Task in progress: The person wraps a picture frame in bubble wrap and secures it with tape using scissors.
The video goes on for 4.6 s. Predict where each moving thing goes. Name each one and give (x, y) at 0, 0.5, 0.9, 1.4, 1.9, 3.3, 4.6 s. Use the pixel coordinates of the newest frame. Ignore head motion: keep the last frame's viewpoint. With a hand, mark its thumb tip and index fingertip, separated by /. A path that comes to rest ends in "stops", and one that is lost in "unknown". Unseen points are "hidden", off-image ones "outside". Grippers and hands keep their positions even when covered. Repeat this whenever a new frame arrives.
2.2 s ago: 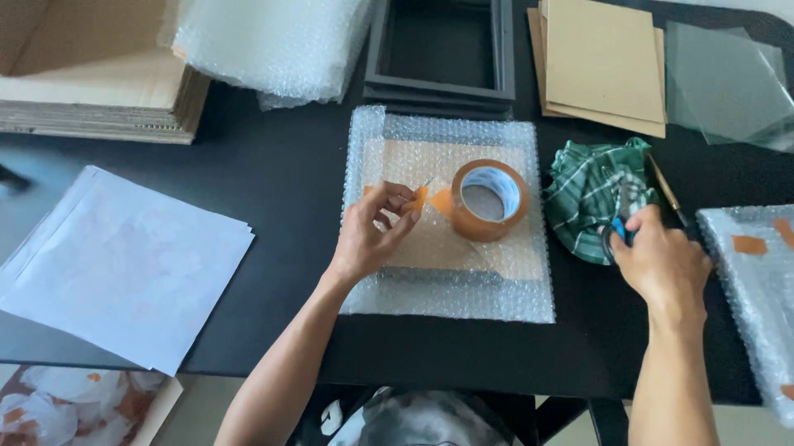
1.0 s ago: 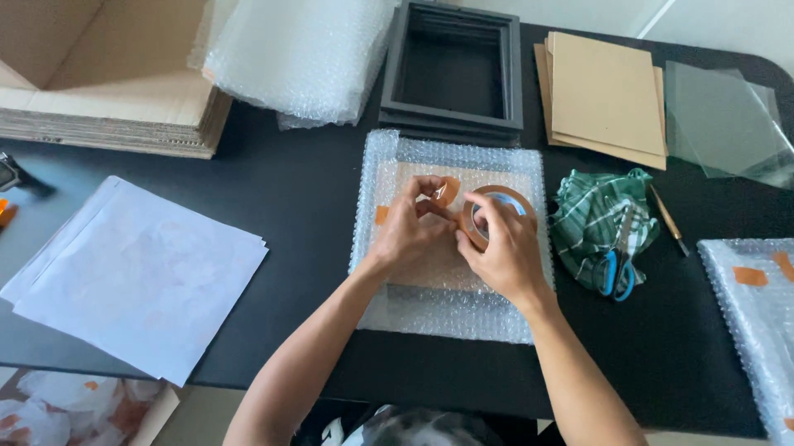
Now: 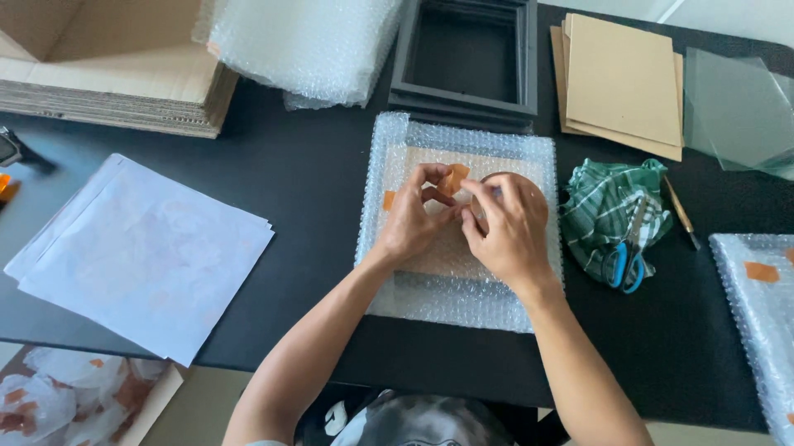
roll of brown packing tape: (510, 206) (629, 196) (616, 213) stops
short piece of brown tape: (454, 178) (456, 203) (461, 233) (461, 227) (364, 265) stops
left hand: (461, 215)/(449, 170) (450, 218)/(449, 196) (445, 247)/(425, 179) (383, 262)/(382, 220) (346, 294)/(355, 295) (367, 265)/(366, 258) (369, 269)/(371, 257)
right hand: (470, 213)/(470, 198) (572, 201)/(606, 153) (486, 233)/(504, 197) (456, 237)/(460, 233) (386, 322)/(382, 268) (380, 270)/(391, 265) (380, 256)/(388, 259)

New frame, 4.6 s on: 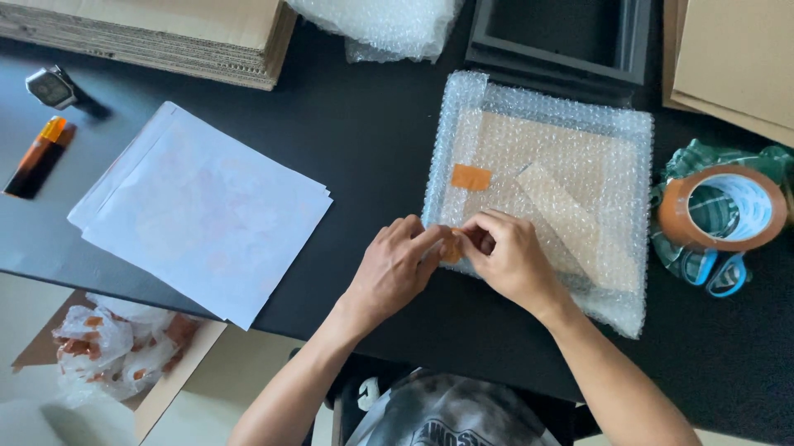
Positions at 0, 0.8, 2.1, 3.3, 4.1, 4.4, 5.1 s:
roll of brown packing tape: (723, 208) (723, 208) (723, 208) (720, 140) (628, 204) (619, 215) (595, 234)
short piece of brown tape: (452, 249) (457, 248) (471, 246) stops
left hand: (439, 251)/(444, 238) (438, 256)/(446, 242) (592, 326)/(612, 301) (749, 170)/(783, 100) (609, 159)/(601, 158) (586, 160)/(582, 160) (639, 174)/(628, 176)
right hand: (451, 237)/(460, 240) (470, 236)/(469, 233) (616, 332)/(616, 304) (729, 202)/(756, 180) (639, 214)/(644, 206) (629, 209)/(626, 204) outside

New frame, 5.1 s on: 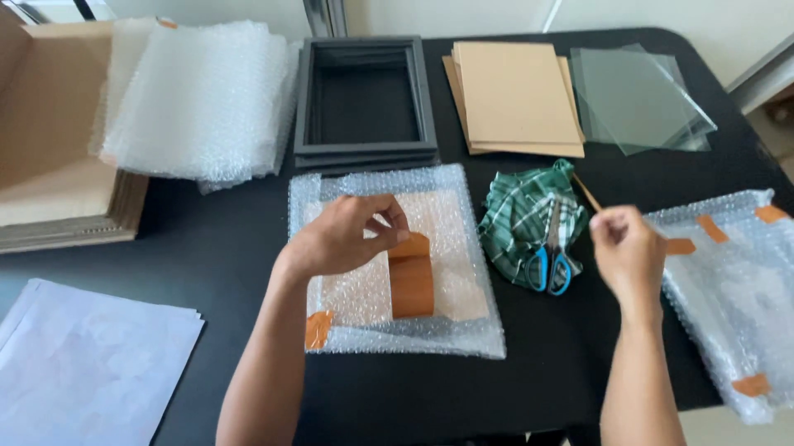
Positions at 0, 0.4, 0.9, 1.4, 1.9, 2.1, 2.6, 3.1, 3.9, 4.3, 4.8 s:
blue-handled scissors: (550, 253) (555, 250) (526, 278) (488, 254) (461, 249) (453, 248) (457, 244) (506, 232) stops
short piece of brown tape: hidden hidden hidden hidden hidden hidden (412, 238) (398, 223) (402, 220) stops
left hand: (404, 231)/(401, 233) (402, 228)/(400, 229) (402, 240)/(400, 238) (408, 243)/(402, 240) (406, 244)/(407, 236) (409, 245)/(408, 236) (410, 242)/(404, 234) (402, 287)/(390, 233) (395, 263)/(395, 221) stops
right hand: (592, 222)/(591, 220) (548, 277)/(567, 269) (530, 292)/(525, 248) (509, 297)/(480, 245) (472, 289)/(454, 240) (466, 285)/(450, 239) (467, 274)/(456, 238) (507, 267)/(493, 235) (418, 263)/(419, 257) (418, 262)/(419, 255) (412, 265)/(414, 260)

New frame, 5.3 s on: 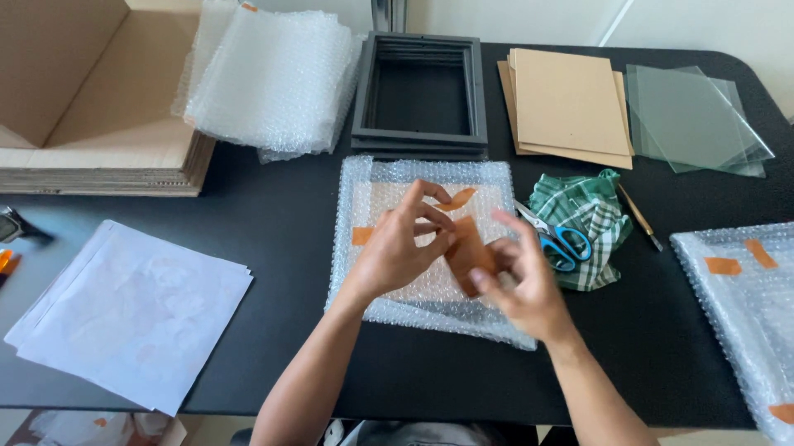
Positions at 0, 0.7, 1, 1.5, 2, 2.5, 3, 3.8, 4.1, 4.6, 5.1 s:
roll of brown packing tape: (471, 258) (589, 220) stops
short piece of brown tape: (458, 199) (516, 274) (529, 274) (563, 269) (525, 275) (514, 260) (540, 280) (520, 290) (517, 296) stops
left hand: (447, 243)/(450, 204) (482, 293)/(499, 269) (485, 293)/(510, 274) (507, 355)/(509, 314) (505, 319)/(503, 304) (507, 309)/(501, 299) (502, 297)/(492, 298) (501, 298)/(493, 298) (507, 309)/(494, 296) (507, 305)/(506, 295) (509, 301)/(508, 287)
right hand: (467, 284)/(490, 216) (521, 277)/(534, 235) (527, 284)/(533, 282) (558, 324)/(575, 290) (527, 321)/(537, 288) (523, 297)/(528, 267) (545, 284)/(550, 275) (517, 307)/(519, 284) (514, 300)/(517, 282) (509, 285)/(512, 279) (510, 276)/(517, 267)

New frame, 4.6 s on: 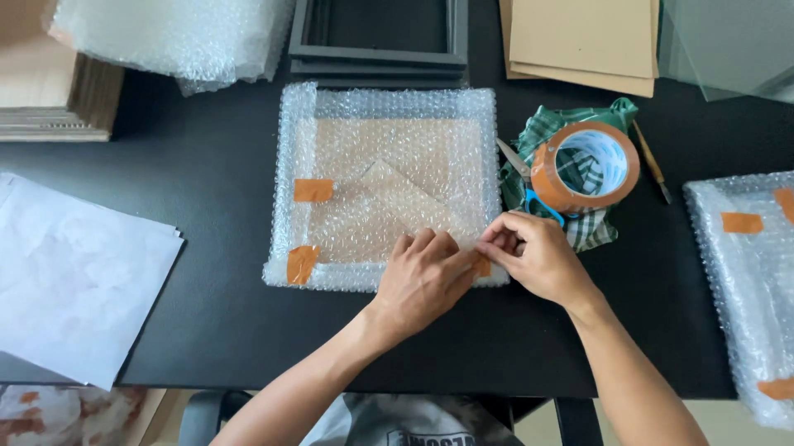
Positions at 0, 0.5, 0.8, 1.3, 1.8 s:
bubble-wrapped picture frame: (388, 188) (388, 189) (386, 196) (386, 196) (383, 204)
left hand: (473, 274)/(472, 262) (474, 272)/(475, 255) (479, 279)/(473, 259) (493, 309)/(476, 254) (479, 316)/(472, 264)
right hand: (479, 249)/(483, 242) (482, 237)/(492, 226) (484, 240)/(491, 233) (482, 238)/(482, 235) (486, 244)/(487, 246)

